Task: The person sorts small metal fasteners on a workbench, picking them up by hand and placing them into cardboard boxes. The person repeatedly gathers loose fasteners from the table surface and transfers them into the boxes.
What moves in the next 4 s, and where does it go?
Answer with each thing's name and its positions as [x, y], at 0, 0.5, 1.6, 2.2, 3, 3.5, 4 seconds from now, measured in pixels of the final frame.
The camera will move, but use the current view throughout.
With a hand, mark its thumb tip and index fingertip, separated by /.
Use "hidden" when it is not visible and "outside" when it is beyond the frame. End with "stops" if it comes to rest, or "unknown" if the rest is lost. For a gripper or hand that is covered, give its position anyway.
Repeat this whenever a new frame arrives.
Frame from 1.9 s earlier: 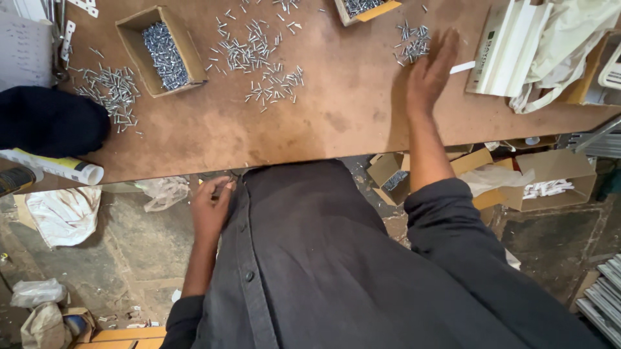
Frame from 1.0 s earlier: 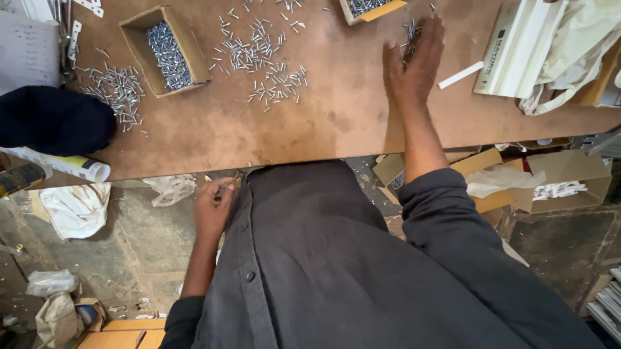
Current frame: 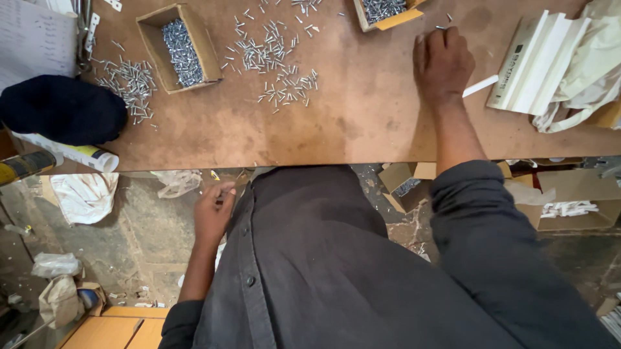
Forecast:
handful of silver screws: [442, 57] [452, 65] hidden hidden hidden hidden hidden
left hand: [232, 191]/[231, 183] [235, 189]/[234, 181] [243, 187]/[241, 178] [245, 179]/[243, 171] [245, 183]/[243, 175] [243, 185]/[242, 177] [233, 189]/[233, 181]
right hand: [422, 40]/[427, 42] [473, 32]/[457, 48] unknown

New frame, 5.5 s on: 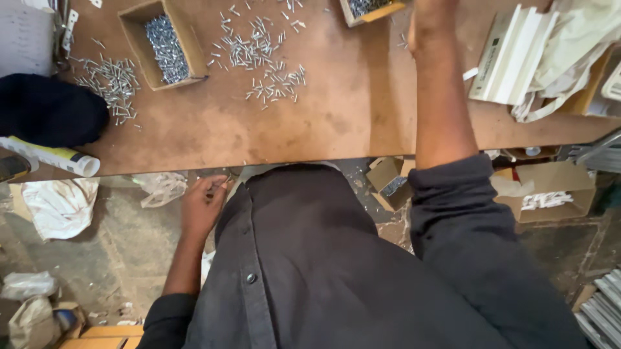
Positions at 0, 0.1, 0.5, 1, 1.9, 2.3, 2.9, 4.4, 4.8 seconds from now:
few silver screws: hidden [417, 56] [422, 59] hidden hidden [401, 58] [402, 61] hidden hidden
left hand: [224, 185]/[222, 177] [223, 184]/[221, 176] [228, 191]/[227, 182] [227, 185]/[226, 178] [223, 190]/[221, 181] [226, 193]/[224, 185] [228, 189]/[226, 183] [220, 206]/[218, 201] [218, 200]/[215, 195]

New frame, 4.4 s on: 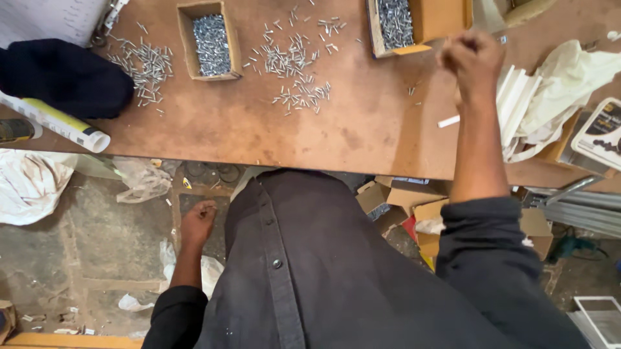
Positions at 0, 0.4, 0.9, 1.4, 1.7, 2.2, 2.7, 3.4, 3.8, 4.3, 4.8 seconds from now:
left hand: [216, 206]/[214, 201] [216, 199]/[212, 194] [211, 207]/[208, 202] [219, 208]/[216, 202] [215, 213]/[212, 207] [227, 206]/[225, 204] [224, 194]/[218, 189] [281, 129]/[276, 121] [286, 125]/[279, 124] [271, 119]/[273, 110] [280, 77]/[282, 73]
right hand: [449, 46]/[450, 43] [453, 43]/[455, 40] [416, 103]/[411, 91] [422, 91]/[424, 85] [451, 45]/[465, 43] [410, 96]/[411, 90] [434, 47]/[437, 47] [323, 167]/[324, 165] [320, 132]/[326, 131] [326, 118]/[325, 119] [326, 111]/[314, 117]

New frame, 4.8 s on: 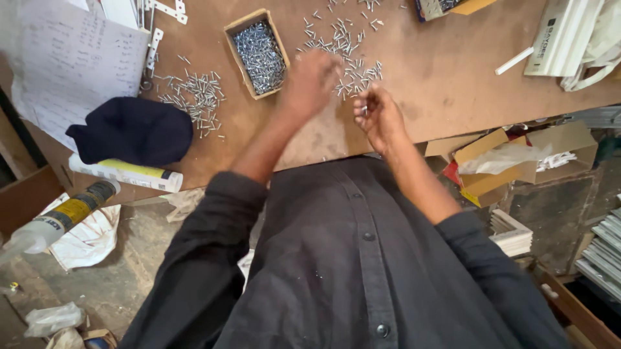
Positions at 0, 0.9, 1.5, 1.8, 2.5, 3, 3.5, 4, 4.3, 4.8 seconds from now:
pinch of silver screws: [365, 110] [386, 138] [389, 135] [385, 128] hidden hidden hidden hidden hidden hidden
single silver screw: hidden hidden [335, 36] [276, 53] hidden hidden hidden hidden hidden hidden
left hand: [338, 70]/[338, 65] [309, 18]/[315, 9] [334, 36]/[331, 33] [272, 55]/[267, 51] [237, 88]/[248, 88] [179, 71]/[184, 68] [219, 79]/[210, 79] [212, 72]/[205, 80] [249, 104]/[253, 104] [351, 120]/[355, 121]
right hand: [376, 88]/[364, 97] [396, 125]/[386, 127] [403, 124]/[393, 124] [395, 112]/[385, 115] [375, 88]/[367, 85] [400, 122]/[396, 122] [399, 124]/[396, 124] [396, 125]/[393, 123] [376, 122]/[374, 118] [362, 125]/[361, 124]

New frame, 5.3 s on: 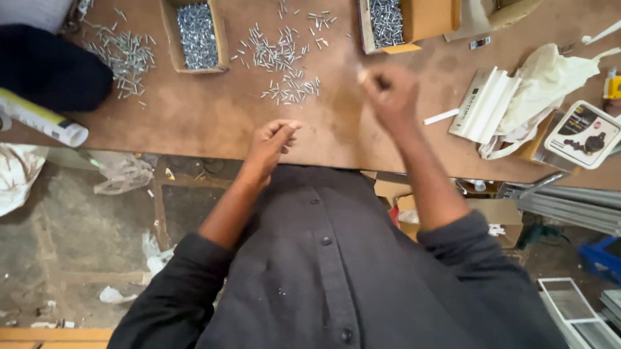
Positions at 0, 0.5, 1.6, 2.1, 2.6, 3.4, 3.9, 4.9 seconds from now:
left hand: [293, 126]/[299, 128] [272, 146]/[276, 146] [325, 16]/[322, 9] [333, 11]/[335, 6] [338, 6]/outside [337, 33]/[341, 28] [367, 46]/[362, 29] [178, 207]/[174, 205]
right hand: [363, 75]/[368, 74] [371, 106]/[375, 108] [397, 193]/[394, 194] [400, 201]/[398, 202] [404, 209]/[402, 208] [411, 199]/[409, 200] [386, 156]/[385, 157] [301, 39]/[305, 35]

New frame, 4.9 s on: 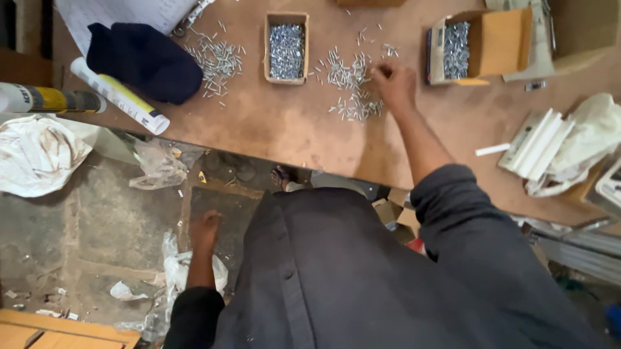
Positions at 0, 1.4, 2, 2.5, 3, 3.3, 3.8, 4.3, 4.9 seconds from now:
small cluster of silver screws: hidden hidden hidden hidden [364, 53] [320, 41] hidden hidden hidden
left hand: [223, 208]/[219, 206] [241, 234]/[235, 229] [243, 234]/[236, 229] [245, 234]/[238, 228] [247, 234]/[240, 229] [246, 233]/[239, 228] [250, 239]/[244, 235] [247, 230]/[240, 224] [246, 237]/[239, 231]
right hand: [371, 67]/[375, 64] [359, 38]/[360, 36] [365, 39]/[365, 34] [355, 48]/[356, 43] [384, 33]/[363, 31] [339, 20]/[307, 21] [357, 54]/[363, 50] [387, 64]/[392, 51] [383, 57]/[387, 55]

